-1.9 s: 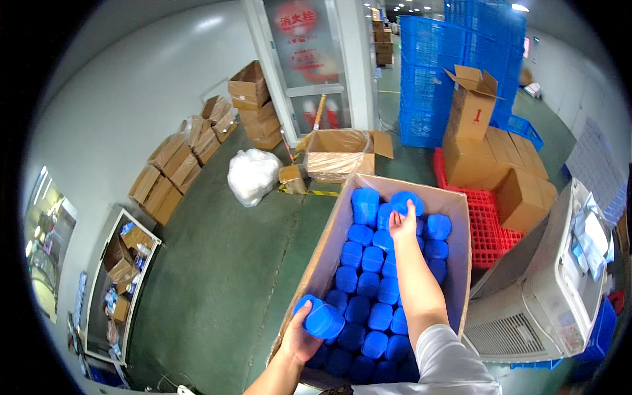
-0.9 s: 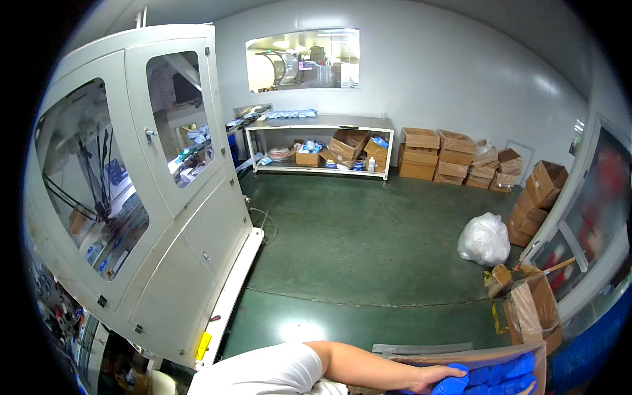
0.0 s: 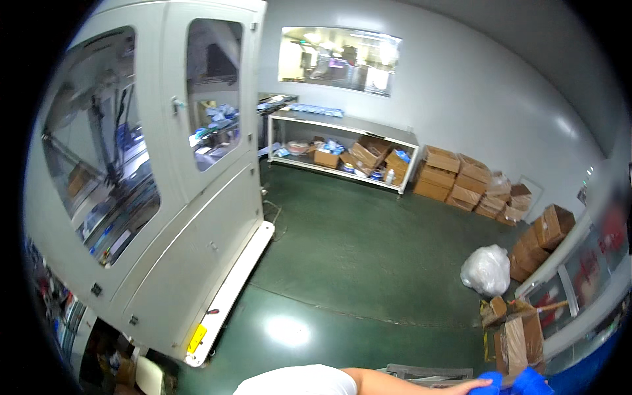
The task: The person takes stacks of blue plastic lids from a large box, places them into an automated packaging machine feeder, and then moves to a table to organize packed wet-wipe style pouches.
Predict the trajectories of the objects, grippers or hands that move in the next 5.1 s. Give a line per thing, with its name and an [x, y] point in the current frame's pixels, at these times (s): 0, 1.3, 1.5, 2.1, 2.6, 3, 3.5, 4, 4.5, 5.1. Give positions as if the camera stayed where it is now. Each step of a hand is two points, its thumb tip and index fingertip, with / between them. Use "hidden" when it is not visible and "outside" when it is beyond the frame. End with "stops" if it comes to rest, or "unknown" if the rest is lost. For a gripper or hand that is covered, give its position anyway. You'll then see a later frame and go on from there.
stack of blue plastic lids: [486, 385] outside outside hidden hidden hidden hidden hidden hidden hidden
stack of blue plastic lids: hidden [162, 391] outside outside hidden hidden hidden hidden hidden hidden
stack of blue plastic lids: [531, 383] outside outside outside hidden hidden hidden hidden hidden hidden
left hand: [493, 381]/[502, 385] outside/[140, 385] outside/[128, 391] unknown
right hand: outside/[544, 383] outside/[161, 382] outside/[139, 384] outside/[114, 387] unknown

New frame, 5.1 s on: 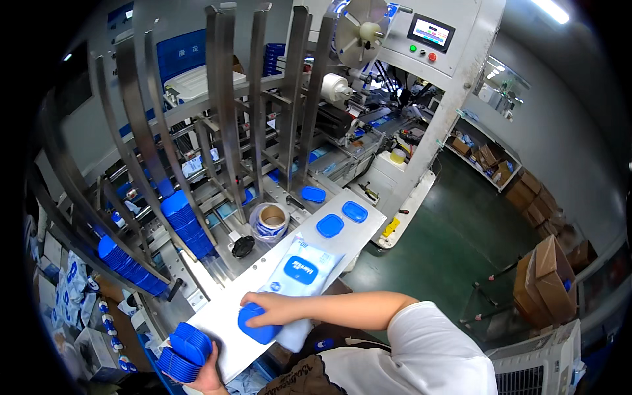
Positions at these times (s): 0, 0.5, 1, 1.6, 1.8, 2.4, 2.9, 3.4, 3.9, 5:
stack of blue plastic lids: [179, 364] [180, 362] [178, 365] [178, 370] [183, 363] [183, 355] [190, 359] [190, 367] [201, 355] [206, 361]
stack of blue plastic lids: [192, 344] [191, 342] [188, 342] [189, 347] [195, 341] [191, 332] [198, 336] [198, 345] [208, 341] [208, 341]
stack of blue plastic lids: [259, 322] [231, 314] [231, 314] [220, 307] [224, 303] [218, 316] [221, 322] [221, 305] [217, 312] [211, 299]
left hand: [171, 371]/[170, 341] [170, 368]/[168, 338] [169, 363]/[171, 340] [174, 366]/[179, 343] [175, 362]/[179, 338] [169, 358]/[174, 328] [178, 369]/[176, 342] [178, 370]/[178, 346] [191, 352]/[195, 342] [185, 361]/[197, 320]
right hand: [249, 326]/[242, 306] [226, 322]/[218, 299] [236, 325]/[221, 330] [216, 316]/[212, 289] [223, 305]/[218, 283] [224, 325]/[211, 296] [226, 332]/[214, 302] [223, 310]/[213, 283] [217, 312]/[211, 302] [221, 314]/[200, 276]

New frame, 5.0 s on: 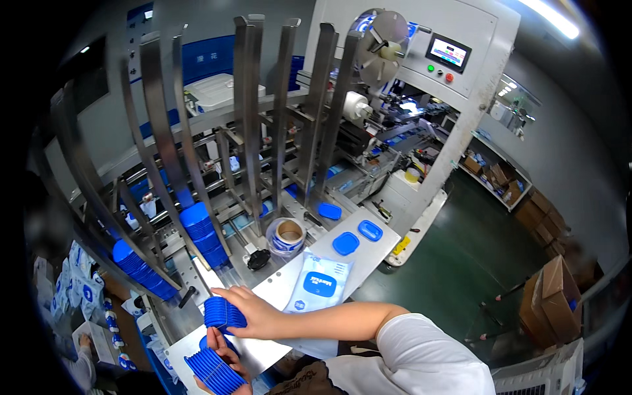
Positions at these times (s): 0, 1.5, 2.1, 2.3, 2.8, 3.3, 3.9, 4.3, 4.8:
stack of blue plastic lids: [214, 372] [188, 383] [216, 390] [197, 360] [227, 334] [200, 346] [55, 105] [128, 231] [122, 238]
stack of blue plastic lids: [224, 312] [189, 206] [189, 206] hidden hidden hidden hidden hidden hidden
left hand: [193, 371]/[207, 331] outside/[181, 363] [187, 393]/[195, 364] [179, 390]/[195, 363] [237, 361]/[209, 353] [197, 370]/[159, 381] outside [290, 386]/[271, 379] [301, 374]/[297, 369]
right hand: [233, 327]/[214, 289] [208, 241]/[200, 230] [228, 392]/outside [218, 367]/[173, 349] [235, 343]/[226, 314] [220, 357]/[183, 327] unknown

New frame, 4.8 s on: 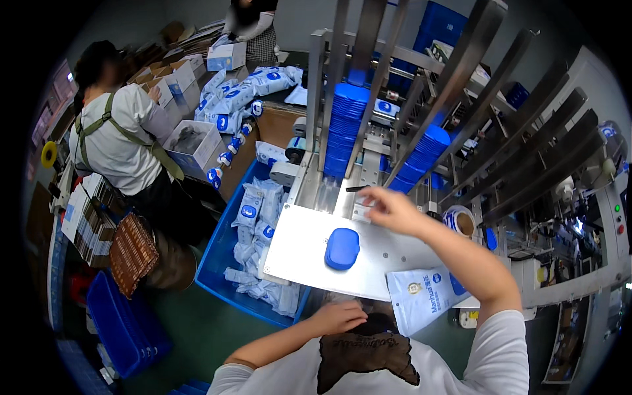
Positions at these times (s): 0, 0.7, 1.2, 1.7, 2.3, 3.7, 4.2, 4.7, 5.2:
stack of blue plastic lids: [342, 248] [335, 253] [368, 250] [336, 258] [364, 257] [436, 127] [444, 132] hidden hidden
left hand: [360, 321]/[362, 315] [317, 253]/[310, 236] [304, 244]/[303, 244] [307, 245]/[325, 242] [305, 245]/[313, 246] [322, 265]/[320, 264] stops
right hand: [367, 220]/[361, 197] [329, 249]/[335, 241] [352, 259]/[359, 236] [332, 256]/[335, 233] [358, 271]/[353, 234] [446, 157]/[442, 125] [420, 155]/[428, 147] [345, 149]/[343, 141] [344, 169]/[340, 163]

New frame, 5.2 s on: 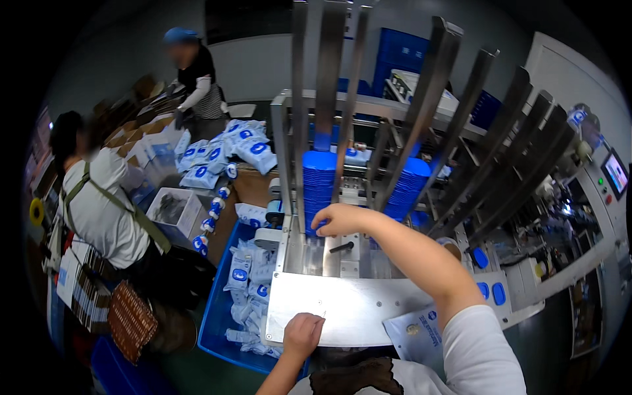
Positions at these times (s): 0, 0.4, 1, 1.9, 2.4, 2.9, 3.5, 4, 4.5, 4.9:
light blue wet-wipe pouch: [418, 333] [418, 333] [418, 333] [418, 333] [419, 298] [421, 297] [417, 306] [407, 290] [421, 290] hidden
left hand: [323, 322]/[321, 321] [324, 322]/[321, 322] [320, 321]/[318, 321] [410, 368]/[403, 366] [402, 326]/[390, 288] [423, 310]/[411, 275] [431, 331]/[441, 317] [396, 308]/[375, 287] [449, 286]/[452, 273] [522, 323]/[529, 318]
right hand: [328, 230]/[323, 224] [390, 229]/[386, 228] [387, 242]/[381, 237] [490, 383]/[492, 370] outside [492, 379]/[491, 371] [498, 367]/[497, 359] [503, 389]/[502, 382] outside outside

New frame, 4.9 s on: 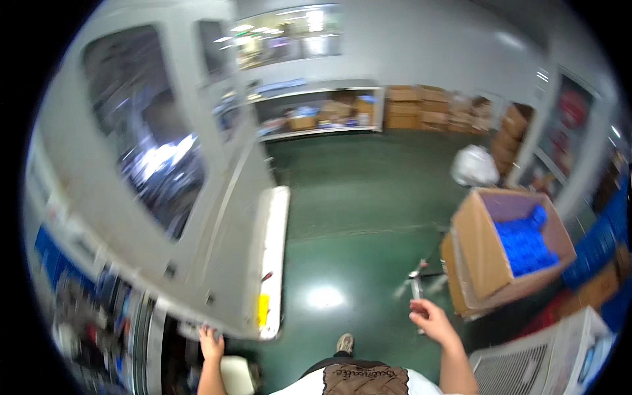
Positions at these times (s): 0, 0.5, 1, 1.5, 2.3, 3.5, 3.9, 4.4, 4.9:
stack of blue plastic lids: [538, 213] [538, 213] [537, 212] [532, 219] [545, 245] [551, 269] [549, 268] [552, 241] [517, 379]
stack of blue plastic lids: hidden [530, 220] [530, 220] [535, 234] [545, 262] [524, 266] [525, 264] [529, 295] outside
stack of blue plastic lids: hidden [550, 261] [550, 261] [550, 261] [550, 261] [550, 261] [544, 267] [562, 247] outside
left hand: [222, 341]/[215, 330] [440, 222]/[454, 217] [526, 215]/[517, 223] [536, 215]/[521, 230] [545, 237]/[549, 261] [556, 265]/[548, 265] [553, 268]/[549, 270] [550, 239]/[553, 245] [527, 375]/outside
right hand: [410, 318]/[412, 305] [496, 283]/[499, 279] [499, 284]/[504, 274] [501, 292]/[510, 285] [521, 281]/[538, 267] [509, 265]/[522, 278] [512, 263]/[522, 277] [518, 295]/[529, 309] outside

